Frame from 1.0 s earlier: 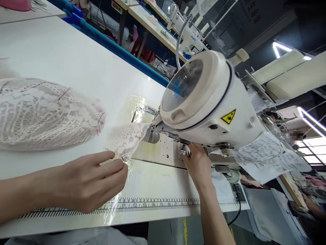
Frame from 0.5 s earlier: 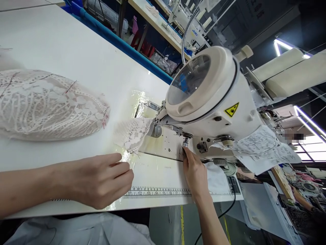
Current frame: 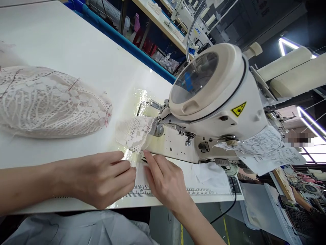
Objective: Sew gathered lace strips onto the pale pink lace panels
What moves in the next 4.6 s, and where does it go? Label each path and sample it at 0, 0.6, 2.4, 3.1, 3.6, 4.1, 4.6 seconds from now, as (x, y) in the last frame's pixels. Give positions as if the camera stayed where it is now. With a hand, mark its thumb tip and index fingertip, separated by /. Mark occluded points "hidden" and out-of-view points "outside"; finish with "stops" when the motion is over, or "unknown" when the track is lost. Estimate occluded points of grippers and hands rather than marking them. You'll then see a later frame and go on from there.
green thread snips: (146, 161) (140, 155) (192, 151) stops
pale pink lace panel: hidden (136, 132) (153, 124) (141, 119) (138, 120) (157, 123) (146, 120)

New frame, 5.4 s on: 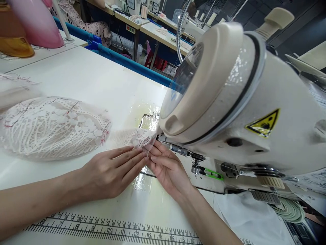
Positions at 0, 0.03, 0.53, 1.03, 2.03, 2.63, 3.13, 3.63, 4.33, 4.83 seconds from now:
pale pink lace panel: (137, 140) (136, 140) (136, 141) (134, 144) (147, 126) (143, 122) stops
pale pink lace panel: hidden hidden hidden hidden hidden (27, 127) (110, 221) (90, 227) outside outside
stack of pink lace panels: (55, 127) (55, 127) (55, 127) (55, 127) (55, 127) (55, 127) (55, 127) (55, 127) (67, 143) (79, 146)
stack of pink lace panels: (14, 89) (14, 89) (14, 89) (14, 89) (14, 89) (14, 89) (14, 89) (14, 89) (7, 110) (7, 104)
left hand: (132, 169)/(149, 161) (132, 170)/(149, 161) (133, 169)/(148, 163) (137, 170)/(149, 167) (154, 105)/(150, 102) (98, 144)/(104, 133) (76, 156)/(93, 145) (36, 125)/(42, 115) (6, 145)/outside (12, 124)/(30, 112)
right hand: (150, 156)/(149, 141) (150, 156)/(149, 141) (149, 157)/(147, 146) (156, 161)/(149, 150) (166, 165)/(160, 150) (180, 164)/(176, 161) (162, 190)/(149, 180) (120, 206)/(113, 205) (48, 178)/(28, 153) (67, 181)/(50, 155)

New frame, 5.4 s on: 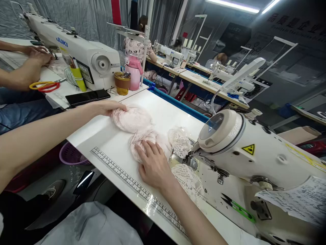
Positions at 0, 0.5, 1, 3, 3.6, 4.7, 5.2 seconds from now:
pale pink lace panel: (188, 182) (188, 182) (188, 182) (189, 190) (180, 184) (182, 173) (183, 174)
stack of pink lace panels: (150, 144) (151, 151) (151, 153) (137, 121) stops
left hand: (133, 109)/(129, 108) (144, 143)/(148, 137) (143, 145)/(144, 134) (166, 178)/(171, 168) (176, 176)/(187, 172) (180, 168)/(188, 163) (180, 169)/(188, 164)
right hand: (140, 163)/(136, 146) (132, 170)/(132, 153) (157, 150)/(156, 141) (202, 192)/(185, 179) (199, 179)/(185, 175) (200, 178)/(188, 169) (199, 176)/(188, 167)

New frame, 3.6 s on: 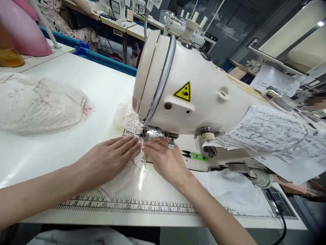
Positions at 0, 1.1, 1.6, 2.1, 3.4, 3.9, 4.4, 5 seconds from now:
pale pink lace panel: (125, 170) (131, 150) (129, 153) (125, 142) (133, 144) (135, 145) (135, 143) (131, 139)
left hand: (129, 158)/(143, 147) (134, 147)/(144, 137) (134, 148)/(144, 138) (114, 184)/(123, 164) (127, 150)/(145, 141) (128, 148)/(143, 140) (131, 146)/(144, 140) (125, 145)/(141, 139)
right hand: (156, 149)/(142, 151) (158, 148)/(145, 143) (156, 146)/(144, 141) (155, 151)/(140, 149) (144, 148)/(139, 153) (146, 147)/(141, 150) (146, 146)/(141, 147) (139, 145)/(136, 147)

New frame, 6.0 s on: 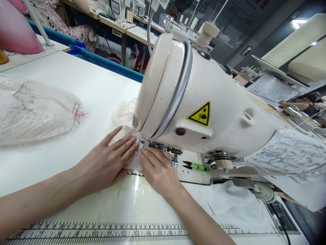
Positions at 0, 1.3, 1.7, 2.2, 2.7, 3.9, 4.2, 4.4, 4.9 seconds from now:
pale pink lace panel: (130, 151) (127, 145) (128, 144) (128, 147) (126, 141) (126, 141) (126, 140) stops
left hand: (131, 163)/(140, 147) (127, 156)/(137, 159) (123, 155)/(132, 156) (126, 159)/(120, 168) (124, 166)/(139, 150) (124, 166)/(141, 151) (126, 165)/(141, 151) (126, 164)/(141, 150) (128, 164)/(144, 150)
right hand: (147, 157)/(139, 156) (148, 155)/(140, 154) (140, 155)/(137, 158) (128, 170)/(129, 173) (131, 168)/(127, 173) (139, 165)/(134, 171) (145, 161)/(138, 168) (146, 160)/(140, 167) (149, 156)/(145, 160)

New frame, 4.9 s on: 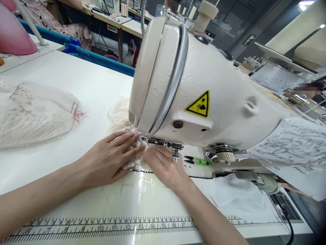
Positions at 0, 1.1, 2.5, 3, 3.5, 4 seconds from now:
pale pink lace panel: (128, 136) (124, 127) (123, 124) stops
left hand: (130, 161)/(145, 147) (124, 151)/(137, 148) (135, 153)/(138, 147) (134, 154)/(141, 145) (135, 154)/(142, 142) (134, 154)/(140, 140)
right hand: (151, 153)/(146, 157) (142, 152)/(137, 155) (147, 144)/(143, 143) (142, 152)/(139, 145) (140, 152)/(140, 143) (146, 149)/(146, 144)

